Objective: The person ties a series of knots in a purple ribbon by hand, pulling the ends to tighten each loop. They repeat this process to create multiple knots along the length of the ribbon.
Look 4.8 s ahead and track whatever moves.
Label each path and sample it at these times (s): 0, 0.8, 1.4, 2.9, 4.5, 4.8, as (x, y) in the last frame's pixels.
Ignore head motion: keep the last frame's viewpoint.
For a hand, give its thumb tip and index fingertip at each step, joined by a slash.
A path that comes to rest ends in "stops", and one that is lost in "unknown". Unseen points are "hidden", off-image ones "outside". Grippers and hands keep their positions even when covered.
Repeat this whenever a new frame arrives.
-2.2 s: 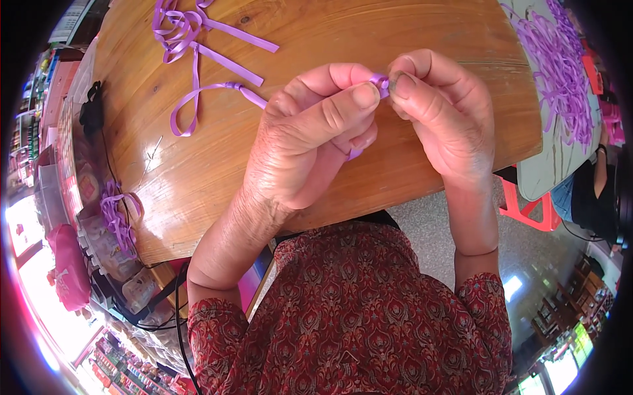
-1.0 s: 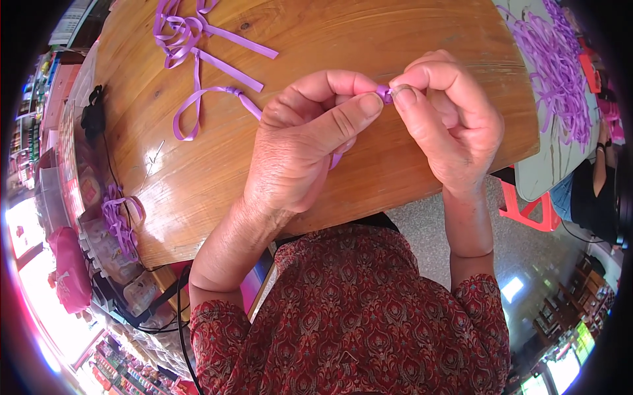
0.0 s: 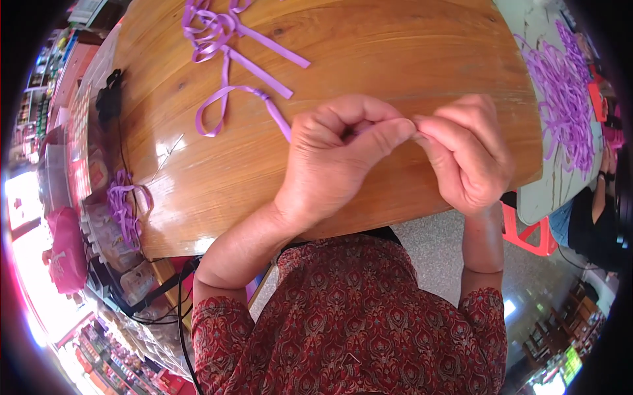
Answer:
purple satin ribbon: (260, 95) (288, 93) (272, 108) (364, 121) (294, 168) (303, 161)
left hand: (401, 124)/(403, 121) (254, 97)/(251, 80) (265, 111)/(270, 104) (149, 174)/(147, 173) (258, 118)/(280, 110) (272, 118)/(295, 113)
right hand: (419, 135)/(426, 118) (437, 75)/(436, 43) (285, 116)/(264, 94) (592, 147)/(593, 135) (295, 108)/(281, 87) (299, 113)/(292, 95)

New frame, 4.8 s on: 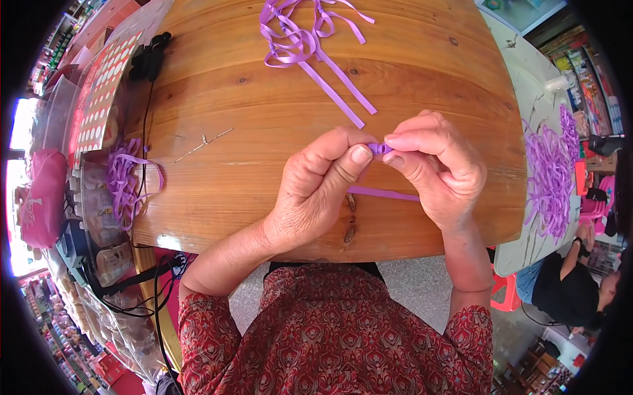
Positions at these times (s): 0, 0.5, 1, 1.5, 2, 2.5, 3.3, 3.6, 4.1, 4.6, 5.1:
purple satin ribbon: (381, 194) (381, 193) (379, 179) (381, 188) (385, 197) (385, 190) (385, 197) (385, 190) (388, 185) stops
left hand: (366, 152)/(381, 154) (373, 182)/(371, 167) (377, 188)/(374, 180) (379, 197)/(373, 197) (384, 208)/(373, 205) (383, 199)/(376, 202) (381, 198)/(370, 222) (377, 189)/(372, 214) (371, 184)/(372, 211) (373, 183)/(375, 204) (373, 183)/(374, 205)
right hand: (386, 156)/(393, 143) (380, 176)/(384, 159) (382, 188)/(389, 172) (380, 194)/(386, 179) (383, 207)/(387, 189) (384, 197)/(389, 173) (382, 208)/(388, 190) (383, 200)/(384, 175) (383, 196)/(384, 165) (385, 198)/(385, 171) (387, 191)/(387, 170)

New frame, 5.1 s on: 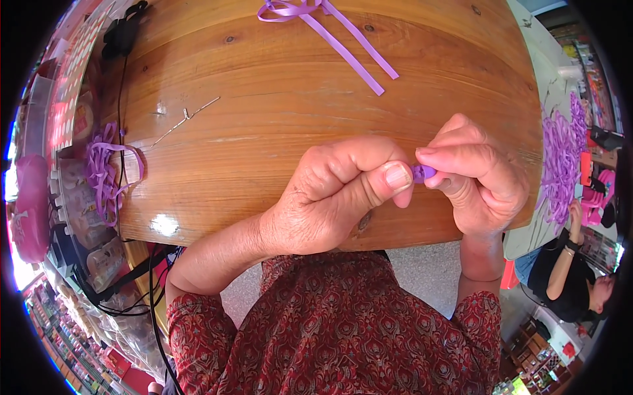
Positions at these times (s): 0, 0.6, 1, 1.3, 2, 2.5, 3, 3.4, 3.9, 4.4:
purple satin ribbon: (422, 174) (422, 176) (417, 183) (414, 175) (377, 177) (517, 130) (561, 169) stops
purple satin ribbon: (321, 4) (321, 4) (321, 4) (321, 4) (321, 4) (321, 4) (321, 4) (321, 4) outside (378, 103)
left hand: (406, 170)/(404, 195) (408, 174)/(399, 196) (410, 182)/(401, 198) (409, 182)/(401, 194) (335, 80)/(351, 75) (332, 83)/(340, 82) (340, 79)/(345, 84) (301, 45)/(311, 64) (344, 56)/(338, 68) (413, 173)/(433, 149)
right hand: (426, 184)/(426, 155) (417, 183)/(421, 155) (410, 194)/(417, 169) (400, 186)/(412, 158) (428, 133)/(422, 118) (600, 172)/(601, 162) (570, 147)/(573, 139) (375, 24)/(379, 19) (375, 34)/(382, 34) (483, 200)/(483, 192)

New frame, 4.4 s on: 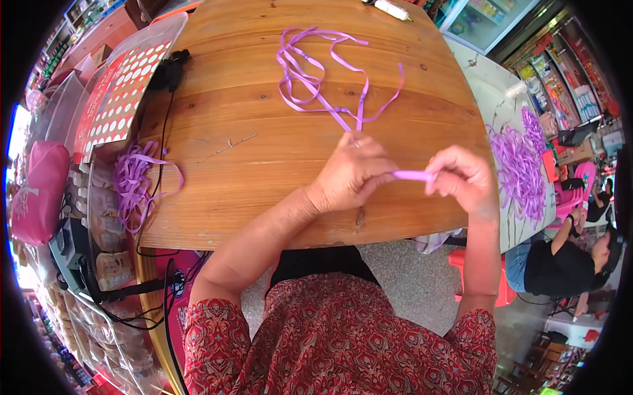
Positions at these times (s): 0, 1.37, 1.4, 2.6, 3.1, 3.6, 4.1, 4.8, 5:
purple satin ribbon: (362, 111) (350, 117) (350, 117) (366, 125) (359, 123) (353, 127) (352, 148) (351, 140) (369, 150)
left hand: (388, 178)/(397, 158) (366, 139)/(367, 138) (366, 140)/(367, 139) (350, 142)/(353, 131) (363, 142)/(365, 134) (366, 145)/(367, 140) (371, 146)/(365, 144) (364, 146)/(362, 146) (366, 152)/(363, 149)
right hand: (434, 177)/(433, 173) (402, 154)/(400, 144) (404, 152)/(402, 141) (376, 155)/(365, 141) (375, 150)/(373, 132) (374, 152)/(369, 135) (372, 154)/(374, 139) (379, 147)/(370, 134) (380, 147)/(375, 129)

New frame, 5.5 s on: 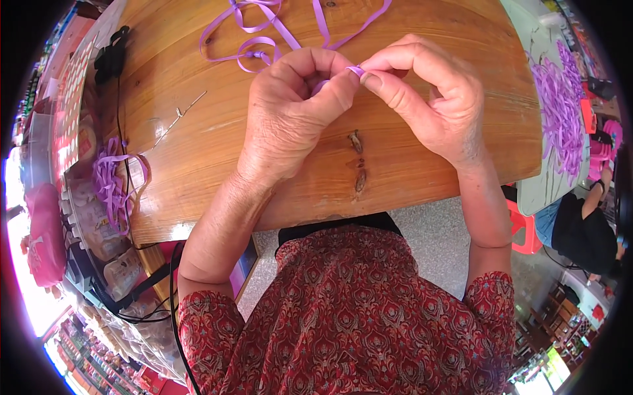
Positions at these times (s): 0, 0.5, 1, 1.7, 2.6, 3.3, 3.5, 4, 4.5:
purple satin ribbon: (354, 72) (366, 72) (361, 67) (370, 81) (367, 80) (368, 80) (370, 82) (369, 82) (377, 88)
left hand: (354, 76)/(351, 72) (355, 79)/(358, 68) (346, 73)/(356, 65) (359, 83)/(366, 77) (353, 80)/(362, 76) (353, 84)/(361, 80) (356, 89)/(362, 81) (355, 87)/(361, 80) (364, 96)/(369, 86)
right hand: (370, 80)/(373, 71) (381, 63)/(372, 68) (380, 67)/(374, 50) (385, 85)/(384, 80) (376, 94)/(373, 69) (388, 82)/(381, 70) (392, 79)/(385, 68) (398, 78)/(390, 66) (403, 86)/(398, 81)

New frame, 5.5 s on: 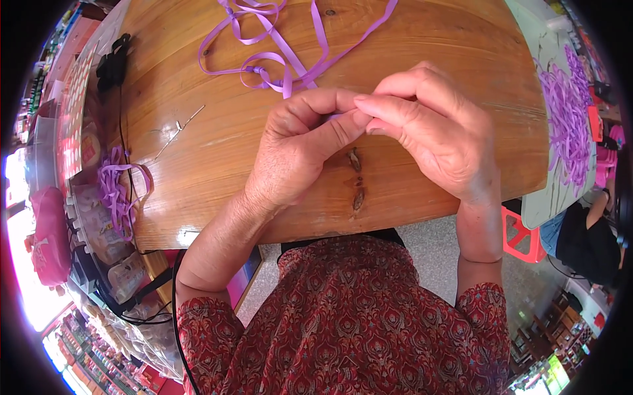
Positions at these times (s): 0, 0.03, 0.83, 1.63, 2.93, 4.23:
purple satin ribbon: (334, 117) (335, 115) (339, 127) (325, 97) (255, 73) (289, 71)
left hand: (358, 119)/(369, 105) (360, 117)/(370, 104) (372, 131)/(378, 129) (123, 88)/(131, 65) (416, 106)/(422, 67) (411, 105)/(411, 101)
right hand: (375, 128)/(364, 101) (378, 126)/(369, 99) (385, 135)/(390, 109) (474, 121)/(470, 104) (439, 102)/(438, 87) (439, 124)/(438, 115)

